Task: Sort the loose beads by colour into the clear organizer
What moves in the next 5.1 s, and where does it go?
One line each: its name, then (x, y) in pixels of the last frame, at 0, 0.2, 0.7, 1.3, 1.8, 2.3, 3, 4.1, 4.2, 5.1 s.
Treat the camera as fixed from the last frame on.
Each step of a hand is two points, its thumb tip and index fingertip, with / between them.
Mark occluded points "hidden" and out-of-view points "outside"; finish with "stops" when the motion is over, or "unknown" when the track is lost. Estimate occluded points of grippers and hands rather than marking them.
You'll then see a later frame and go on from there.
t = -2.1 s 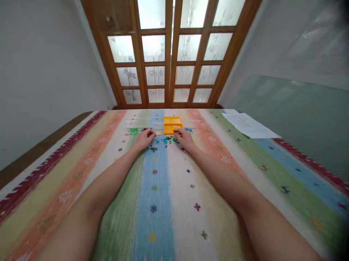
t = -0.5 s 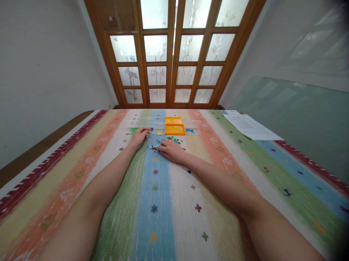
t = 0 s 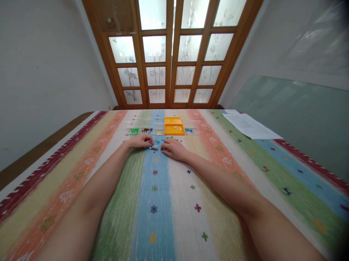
small blue bead: hidden hidden (168, 140) (191, 128) hidden hidden hidden hidden hidden hidden
small dark bead: hidden hidden (153, 142) (154, 142) (151, 134) (143, 130) hidden hidden hidden hidden
left hand: (151, 143)/(152, 143) (152, 146)/(152, 145) (152, 145)/(154, 144) (153, 145)/(154, 145) (150, 136)/(151, 136) (143, 131)/(143, 132) (146, 132)/(146, 133) (159, 141)/(160, 142) (159, 142)/(161, 142) (161, 143)/(165, 140)
right hand: (162, 152)/(162, 150) (163, 151)/(162, 151) (169, 141)/(168, 141) (193, 127)/(192, 126) (188, 130)/(185, 129) (173, 136)/(170, 137) (153, 161)/(147, 153) (167, 142)/(165, 139) (169, 142)/(166, 139) (177, 141)/(175, 142)

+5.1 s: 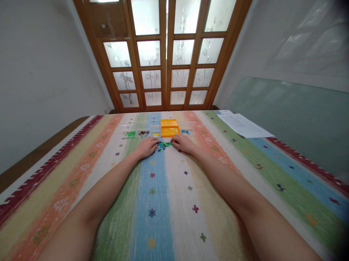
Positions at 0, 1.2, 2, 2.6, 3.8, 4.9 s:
small dark bead: hidden hidden (152, 140) (150, 139) (141, 132) hidden
left hand: (157, 145)/(161, 143) (160, 147)/(163, 143) (151, 141)/(153, 142) (150, 141)/(150, 141) (141, 133)/(140, 131) (139, 135)/(142, 133)
right hand: (173, 143)/(171, 144) (166, 144)/(163, 142) (164, 145)/(162, 143) (165, 144)/(162, 143) (165, 144)/(163, 143) (153, 148)/(148, 145)

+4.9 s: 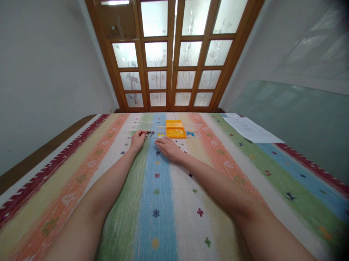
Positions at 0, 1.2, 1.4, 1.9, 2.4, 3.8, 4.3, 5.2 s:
left hand: (144, 134)/(147, 133) (160, 145)/(163, 144) (160, 145)/(163, 145) (161, 145)/(164, 145) (164, 146)/(165, 146) (148, 133)/(147, 136) (157, 142)/(158, 142) (158, 146)/(160, 145)
right hand: (158, 148)/(153, 145) (179, 141)/(178, 141) (178, 143)/(176, 144) (170, 146)/(169, 147) (167, 145)/(167, 147) (167, 145)/(164, 144) (175, 137)/(172, 133) (167, 144)/(163, 143)

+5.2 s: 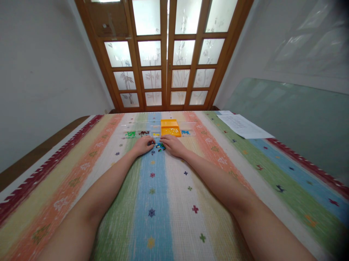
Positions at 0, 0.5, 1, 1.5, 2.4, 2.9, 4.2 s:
right hand: (163, 144)/(158, 142) (159, 149)/(154, 148) (158, 152)/(154, 151) (169, 135)/(165, 133) (156, 153)/(151, 150) (166, 137)/(161, 134) (179, 131)/(178, 130)

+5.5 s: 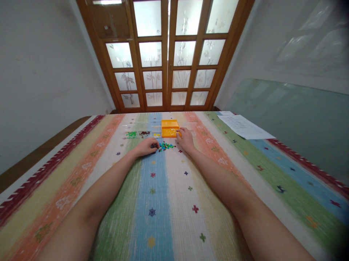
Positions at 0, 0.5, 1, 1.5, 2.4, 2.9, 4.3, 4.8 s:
small dark bead: (158, 147) (156, 146) (147, 133) hidden hidden hidden hidden hidden
left hand: (156, 149)/(159, 150) (156, 147)/(156, 148) (146, 135)/(146, 134) (148, 135)/(149, 132) (159, 146)/(161, 144) (162, 147)/(165, 145) (160, 145)/(164, 143) (132, 129)/(136, 128)
right hand: (178, 133)/(176, 131) (178, 134)/(176, 131) (177, 134)/(176, 131) (176, 135)/(174, 135) (172, 138)/(172, 140) stops

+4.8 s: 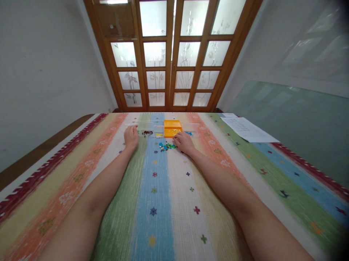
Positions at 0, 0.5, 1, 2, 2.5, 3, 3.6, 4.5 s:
left hand: (135, 128)/(138, 127) (138, 134)/(140, 133) (138, 134)/(140, 135) (137, 133)/(139, 134) (139, 130)/(143, 130) (147, 135)/(151, 135) (158, 141)/(161, 141) (160, 145)/(163, 144)
right hand: (175, 139)/(174, 141) (175, 139)/(174, 141) (175, 139)/(174, 141) (175, 139)/(174, 141) (175, 139)/(174, 141) (175, 142)/(173, 143) (172, 145)/(171, 145) (176, 147)/(173, 147)

